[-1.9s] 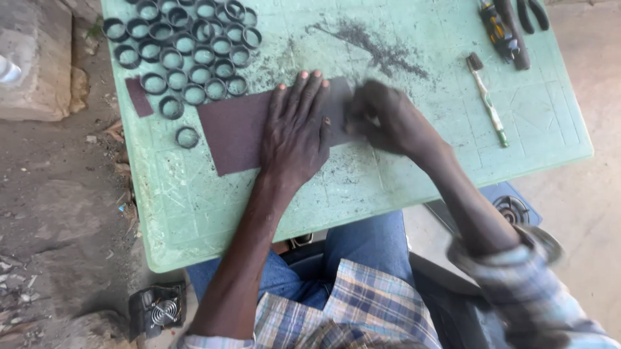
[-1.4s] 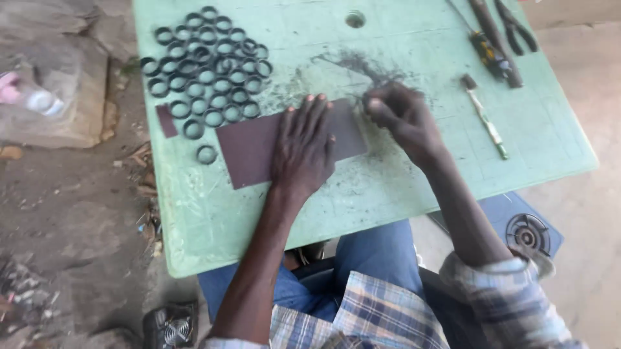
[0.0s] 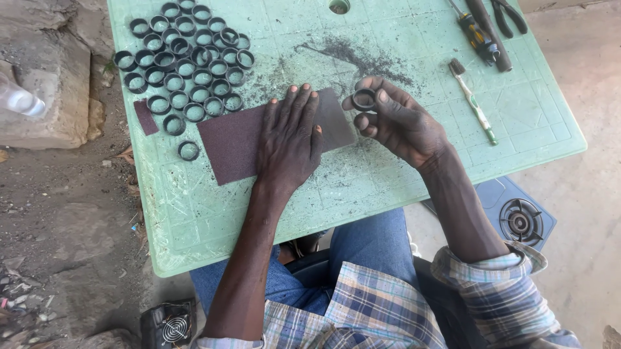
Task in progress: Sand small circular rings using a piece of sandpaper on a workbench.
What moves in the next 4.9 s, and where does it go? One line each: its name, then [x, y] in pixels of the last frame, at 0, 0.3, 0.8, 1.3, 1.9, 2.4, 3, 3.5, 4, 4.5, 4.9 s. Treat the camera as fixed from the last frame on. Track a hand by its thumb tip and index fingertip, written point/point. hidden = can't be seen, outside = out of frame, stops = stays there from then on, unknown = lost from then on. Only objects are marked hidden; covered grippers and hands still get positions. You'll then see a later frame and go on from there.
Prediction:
small black ring: [364, 100] [363, 102] [363, 110] [365, 104] [363, 108] [365, 109] [364, 105] [360, 107] [359, 109] stops
right hand: [381, 92]/[363, 89] [373, 105]/[360, 90] [372, 113]/[367, 102] [381, 91]/[366, 98] [381, 104]/[376, 105] [382, 106]/[381, 112] [383, 103]/[365, 90] [370, 107]/[364, 96] [369, 112]/[364, 99] [367, 109]/[357, 100] [367, 112]/[359, 101]

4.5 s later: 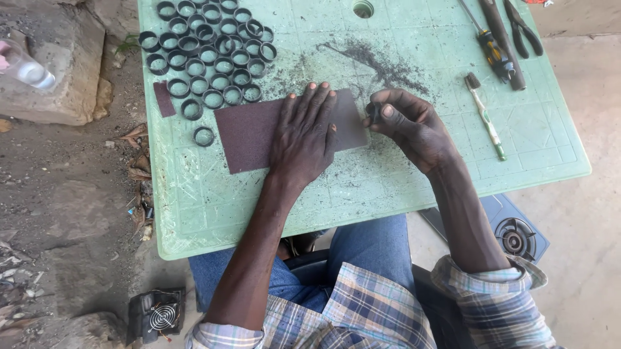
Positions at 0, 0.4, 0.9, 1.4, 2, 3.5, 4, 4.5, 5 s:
small black ring: [374, 112] [374, 114] [369, 122] [357, 126] [355, 104] [401, 124] [405, 129] [397, 125] [381, 131]
left hand: [333, 126]/[329, 91] [333, 127]/[330, 92] [331, 127]/[326, 92] [336, 126]/[331, 91] [340, 127]/[334, 94] [345, 128]/[341, 95] stops
right hand: [387, 112]/[377, 102] [386, 115]/[378, 103] [367, 117]/[368, 115] [353, 125]/[355, 115] [355, 100]/[361, 99] [410, 117]/[403, 109] [411, 122]/[407, 113] [404, 117]/[397, 110] [385, 122]/[377, 119]

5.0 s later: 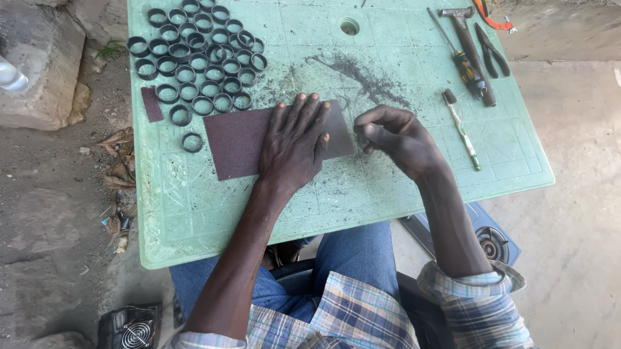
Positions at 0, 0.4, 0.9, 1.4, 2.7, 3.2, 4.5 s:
small black ring: [363, 139] [350, 132] [345, 134] [344, 135] [332, 119] [327, 136] [335, 143]
left hand: [328, 135]/[324, 104] [326, 136]/[323, 103] [327, 138]/[323, 105] [326, 141]/[322, 108] [323, 140]/[314, 103] [319, 144]/[309, 111] [322, 140]/[314, 103]
right hand: [367, 130]/[360, 128] [357, 125]/[353, 113] [348, 135]/[343, 131] [344, 137]/[346, 130] [332, 119]/[331, 105] [332, 141]/[329, 129] [348, 155]/[334, 138]

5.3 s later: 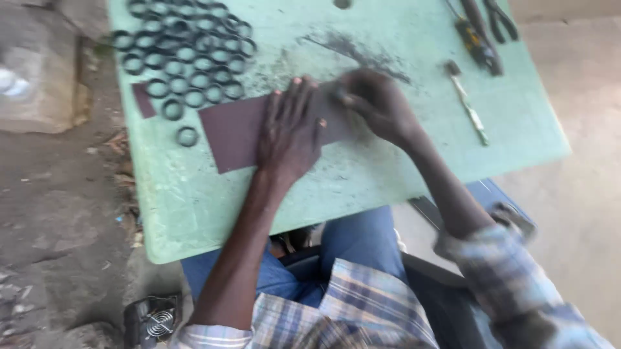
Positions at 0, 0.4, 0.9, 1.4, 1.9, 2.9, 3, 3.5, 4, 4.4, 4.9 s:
small black ring: [340, 95] [357, 101] [357, 104] [363, 97] [340, 110] [345, 117] [342, 118] [346, 131] [345, 131] [348, 136] [347, 130]
small metal blade: [415, 131] [415, 131] [415, 131] [415, 131] [415, 131] [376, 118] [370, 124] [356, 135] [354, 134] [360, 138] [358, 132]
left hand: [323, 120]/[311, 83] [323, 118]/[312, 83] [325, 119]/[313, 83] [343, 114]/[332, 76] [354, 117]/[334, 109] [355, 131]/[343, 108] [345, 130]/[339, 109] [346, 139]/[347, 122] [348, 141]/[347, 121] [347, 145]/[352, 124] [344, 142]/[346, 119]
right hand: [343, 102]/[343, 82] [362, 113]/[359, 90] [364, 114]/[357, 97] [374, 105]/[368, 84] [433, 90]/[435, 82] [380, 121]/[377, 121] [374, 128]/[372, 120] [358, 138]/[354, 141] [356, 133]/[354, 133] [361, 141]/[358, 144] [360, 129]/[359, 127]

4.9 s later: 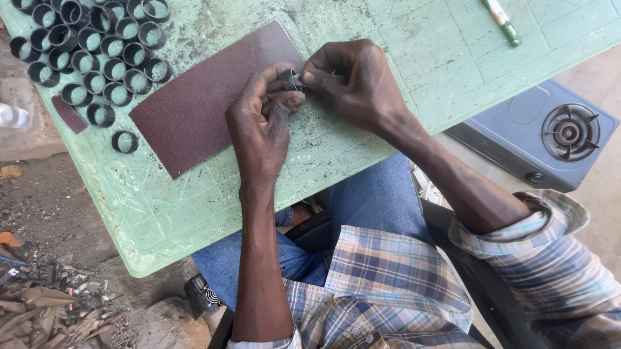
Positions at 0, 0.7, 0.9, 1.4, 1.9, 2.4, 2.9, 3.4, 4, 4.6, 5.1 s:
small black ring: [292, 81] [285, 83] [281, 82] [278, 84] [284, 85] [277, 84] [282, 90] [277, 93] [280, 85] [278, 86] [269, 87]
small metal blade: [300, 80] [290, 79] [293, 88] [282, 79] [291, 83] [286, 86] [281, 85] [282, 82] [276, 60] [274, 62] [272, 83]
left hand: [291, 98]/[287, 68] [280, 87]/[287, 77] [286, 92]/[276, 67] [262, 83]/[289, 97] [299, 103]/[276, 69] [283, 95]/[275, 67] [273, 92]/[293, 84] [257, 86]/[292, 88] [277, 92]/[281, 73] [276, 96]/[278, 75] [267, 97]/[277, 77]
right hand: [307, 75]/[307, 73] [303, 72]/[303, 74] [300, 87]/[303, 93] [292, 71]/[298, 72] [295, 81]/[294, 74] [296, 86]/[296, 80] [289, 78]/[299, 77] [298, 79]/[300, 78] [292, 67]/[302, 67] [293, 70]/[301, 70] [288, 76]/[290, 75]

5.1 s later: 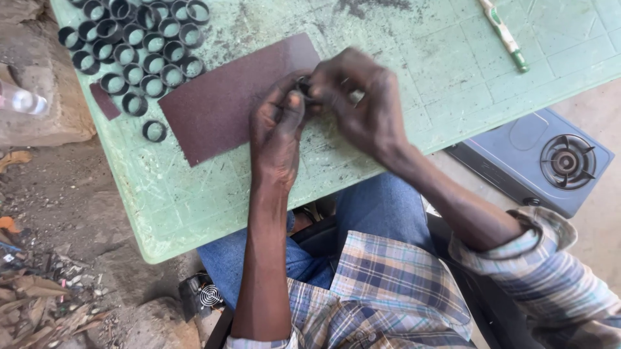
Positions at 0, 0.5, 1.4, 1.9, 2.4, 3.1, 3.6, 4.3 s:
small black ring: [305, 88] [307, 86] [327, 71] [330, 75] [329, 74] [337, 75] [326, 71] [332, 62]
small metal blade: [309, 84] [318, 84] [336, 85] [339, 81] [341, 79] [344, 65] [364, 42] [342, 60]
left hand: [303, 97]/[311, 79] [305, 95]/[307, 76] [333, 82]/[320, 57] [340, 92]/[319, 70] [335, 90]/[317, 67] [337, 90]/[329, 65] [329, 87]/[319, 65] [334, 75]/[333, 47]
right hand: [323, 79]/[325, 78] [326, 83]/[330, 78] [342, 97]/[339, 85] [346, 92]/[350, 85] [351, 82]/[356, 76] [362, 69]/[364, 75] [370, 60]/[375, 57] [349, 71]/[355, 66]

